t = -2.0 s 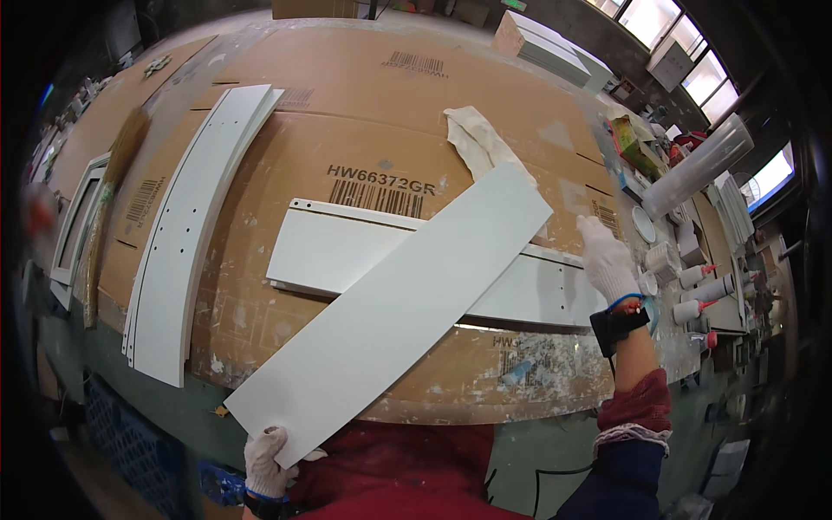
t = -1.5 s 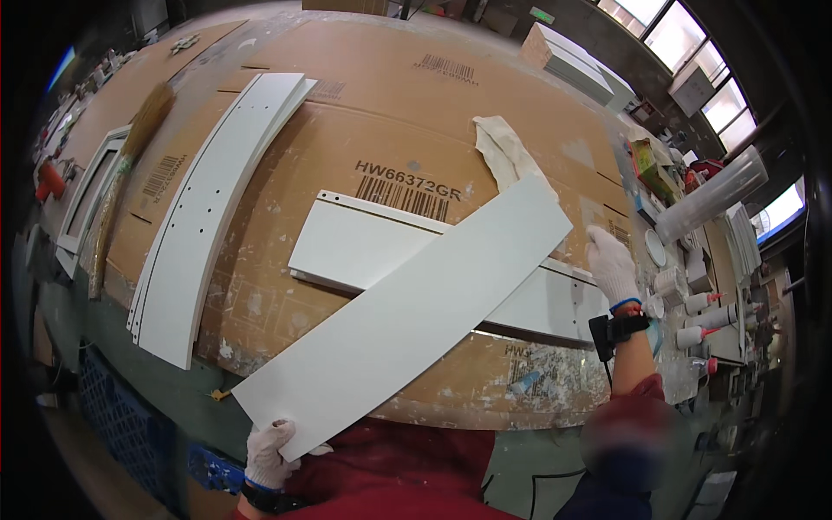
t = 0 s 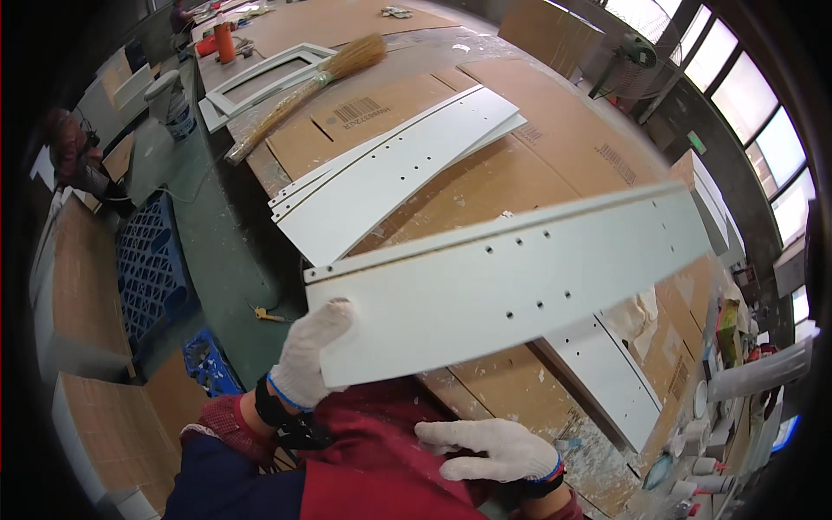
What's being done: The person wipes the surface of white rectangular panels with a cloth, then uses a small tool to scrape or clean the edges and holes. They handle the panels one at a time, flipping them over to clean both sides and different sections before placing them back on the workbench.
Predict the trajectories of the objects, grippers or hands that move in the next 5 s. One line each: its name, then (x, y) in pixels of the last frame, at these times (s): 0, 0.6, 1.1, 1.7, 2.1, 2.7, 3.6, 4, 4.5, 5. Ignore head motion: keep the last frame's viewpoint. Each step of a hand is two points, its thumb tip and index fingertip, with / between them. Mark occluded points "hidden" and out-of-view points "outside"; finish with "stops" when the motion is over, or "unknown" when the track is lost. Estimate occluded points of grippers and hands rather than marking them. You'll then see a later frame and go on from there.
white rectangular panel: (520, 279) (370, 154) (380, 149) stops
white rectangular panel: (601, 370) (601, 370) (601, 370) (582, 332) (555, 350) (523, 369) (556, 369) (535, 382) (522, 383) (511, 383)
small metal scraper blade: hidden hidden hidden hidden hidden hidden (594, 396) (556, 325) (598, 336) (629, 343)
left hand: (338, 304)/(358, 306) (262, 207)/(274, 204) (284, 227)/(286, 251) (489, 256)/(471, 223) (388, 265)/(397, 268) (360, 310)/(373, 314) (418, 361)/(421, 371) (395, 367)/(397, 378) (368, 361)/(371, 373) (359, 355)/(361, 365)
right hand: (452, 457)/(432, 422) (510, 427)/(495, 409) (574, 443)/(566, 424) (640, 427)/(652, 428) (626, 413)/(645, 407) (609, 472)/(617, 467) (595, 423)/(596, 417) (562, 356)/(564, 348) (669, 358)/(670, 358) (644, 358)/(643, 360)

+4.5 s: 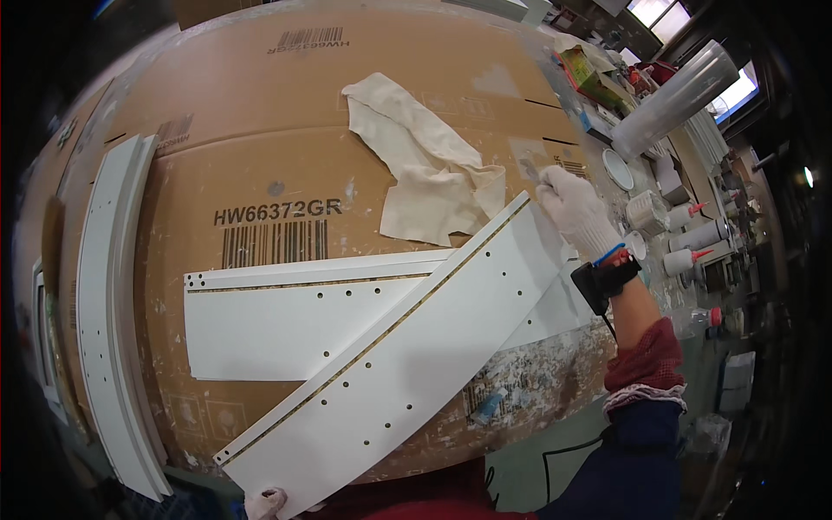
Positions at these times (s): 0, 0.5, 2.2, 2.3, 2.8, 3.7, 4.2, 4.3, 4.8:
white rectangular panel: (397, 368) (388, 373) (408, 348) (411, 346) (383, 387) (398, 352) (406, 344) (406, 343) (372, 376)
small metal scraper blade: (410, 276) (469, 230) (304, 340) (310, 337) (405, 274) hidden hidden hidden (337, 299)
left hand: (270, 486)/(286, 483) (262, 487)/(274, 486) (352, 458)/(350, 423) (353, 456)/(352, 422) (365, 460)/(355, 429) (371, 450)/(362, 417) (368, 445)/(367, 422) (363, 447)/(365, 427) (360, 459)/(355, 430)
right hand: (544, 191)/(546, 186) (505, 232)/(507, 230) (338, 359)/(338, 352) (317, 384)/(310, 378) (402, 285)/(414, 276) (291, 443)/(283, 434) (297, 469)/(283, 459) (287, 455)/(273, 443) (357, 323)/(358, 313)

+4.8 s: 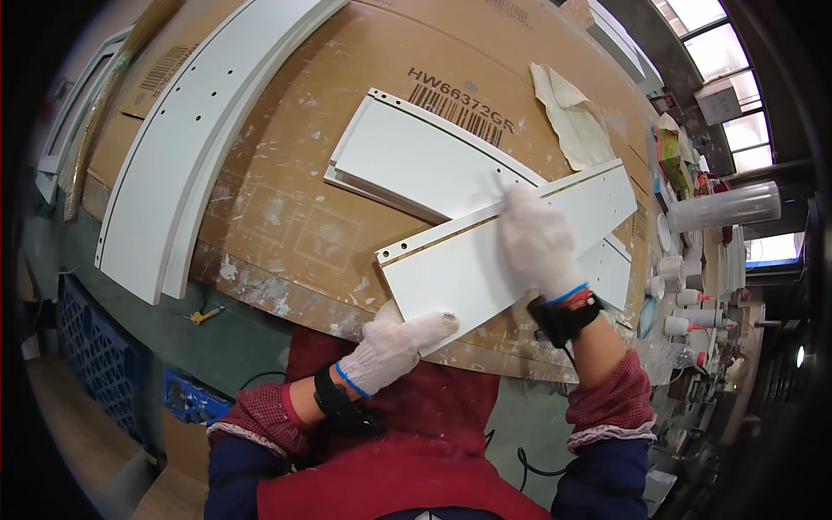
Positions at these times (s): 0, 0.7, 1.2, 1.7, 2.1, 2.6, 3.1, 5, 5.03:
white rectangular panel: (501, 253) (519, 245) (516, 243) (520, 241) (510, 241) (477, 254) (486, 258) (535, 255) (535, 255)
small metal scraper blade: (499, 182) (573, 232) (551, 245) (525, 260) (501, 274) (645, 237) (599, 242) hidden hidden
left hand: (449, 329)/(450, 301) (406, 262)/(441, 257) (372, 251)/(423, 242) (380, 257)/(429, 249) (383, 312)/(387, 302) (322, 333)/(334, 304) (368, 347)/(373, 349) (426, 252)/(417, 259) (438, 257)/(423, 268)
right hand: (506, 207)/(507, 202) (574, 250)/(575, 244) (415, 370)/(408, 357) (414, 384)/(408, 378) (514, 298)/(515, 288) (645, 246)/(647, 248) (604, 259)/(600, 259) (558, 336)/(558, 317) (555, 341)/(556, 321)

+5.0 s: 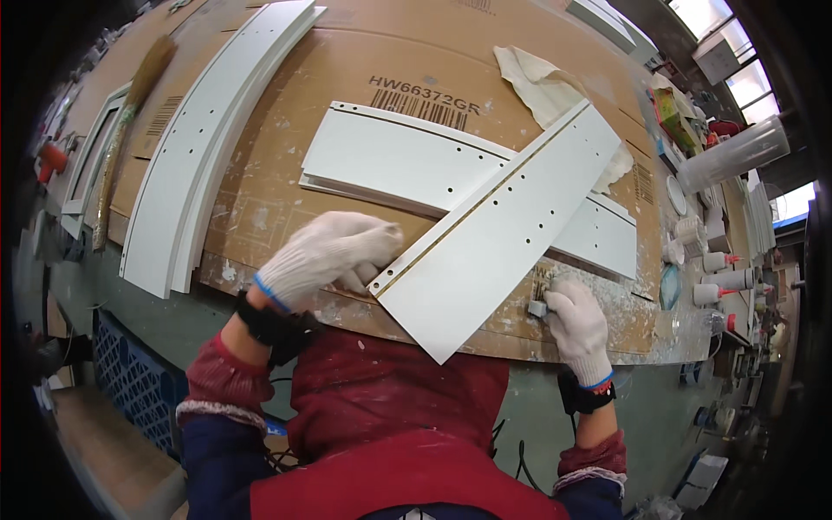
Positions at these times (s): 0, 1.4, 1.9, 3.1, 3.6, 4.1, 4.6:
white rectangular panel: (507, 226) (576, 229) (573, 227) (573, 228) (572, 227) (574, 211) (567, 197)
small blue putty applicator: (539, 307) (568, 380) (563, 371) (569, 364) (569, 390) (663, 307) (681, 256)
left hand: (392, 236)/(389, 251) (576, 310)/(561, 319) (575, 308)/(560, 318) (571, 310)/(565, 319) (567, 312)/(557, 320) (568, 310)/(554, 321) (547, 322)/(536, 333)
right hand: (554, 316)/(549, 294) (557, 381)/(572, 365) (555, 373)/(563, 357) (562, 367)/(568, 356) (565, 393)/(572, 380) (661, 312)/(669, 303) (681, 255)/(686, 255)

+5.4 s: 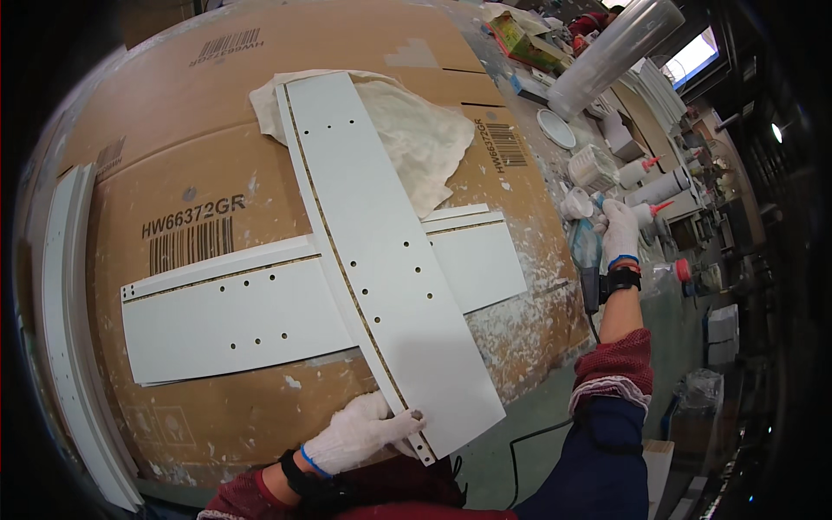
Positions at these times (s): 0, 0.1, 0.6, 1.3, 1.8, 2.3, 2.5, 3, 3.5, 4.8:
white rectangular panel: (383, 260) (384, 260) (386, 261) (385, 261) (386, 262) (386, 262) (390, 263) (391, 286) (396, 300) (394, 284)
small blue putty applicator: (599, 201) (601, 202) (591, 201) (597, 200) (594, 203) (606, 226) (605, 265) (581, 402) (456, 469) (473, 462)
left hand: (420, 417)/(426, 414) (419, 415)/(425, 414) (420, 415)/(425, 414) (421, 415)/(425, 414) (420, 413)/(425, 414) (424, 414)/(428, 414) (424, 413)/(428, 412) (426, 410)/(430, 401) (428, 404)/(434, 394) (429, 404)/(439, 393)
right hand: (607, 198)/(603, 199) (608, 198)/(605, 199) (592, 198)/(597, 196) (600, 198)/(602, 199) (591, 199)/(598, 197) (606, 224)/(613, 224) (606, 226)/(612, 221) (586, 409)/(585, 384) (453, 476)/(464, 457) (471, 466)/(477, 451)

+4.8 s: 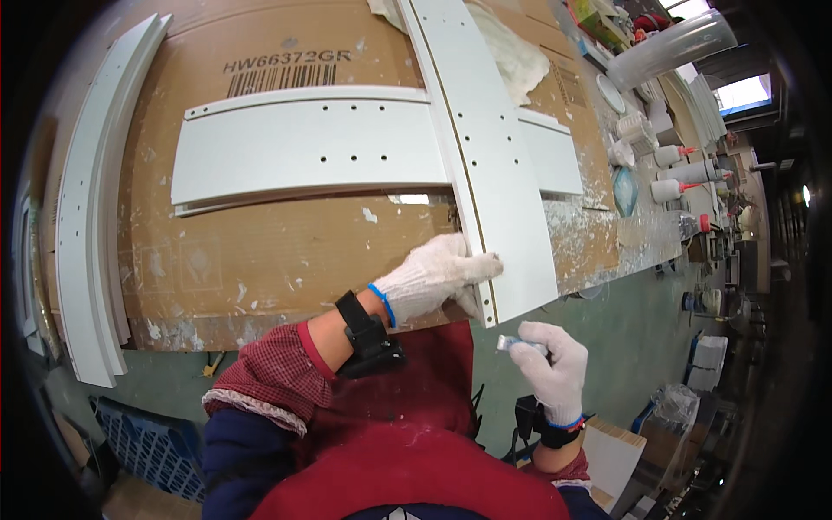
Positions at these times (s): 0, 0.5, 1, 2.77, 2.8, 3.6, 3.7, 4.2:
white rectangular panel: (487, 146) (454, 166) (453, 170) (371, 141) (358, 151) (320, 209) (322, 209) (334, 207)
small blue putty applicator: (520, 346) (534, 310) (507, 286) (522, 270) (522, 271) (530, 163) (530, 129) (610, 165)
left hand: (499, 264)/(501, 263) (414, 310)/(403, 299) (422, 359)/(439, 310) (304, 336)/(269, 273) (280, 334)/(248, 282) (198, 370)/(204, 348) (196, 371)/(203, 352) (204, 396)/(216, 371)
right hand: (519, 349)/(524, 335) (566, 312)/(537, 296) (544, 283)/(499, 270) (557, 275)/(516, 253) (556, 276)/(514, 253) (540, 160)/(532, 143) (546, 129)/(538, 115) (609, 172)/(614, 165)

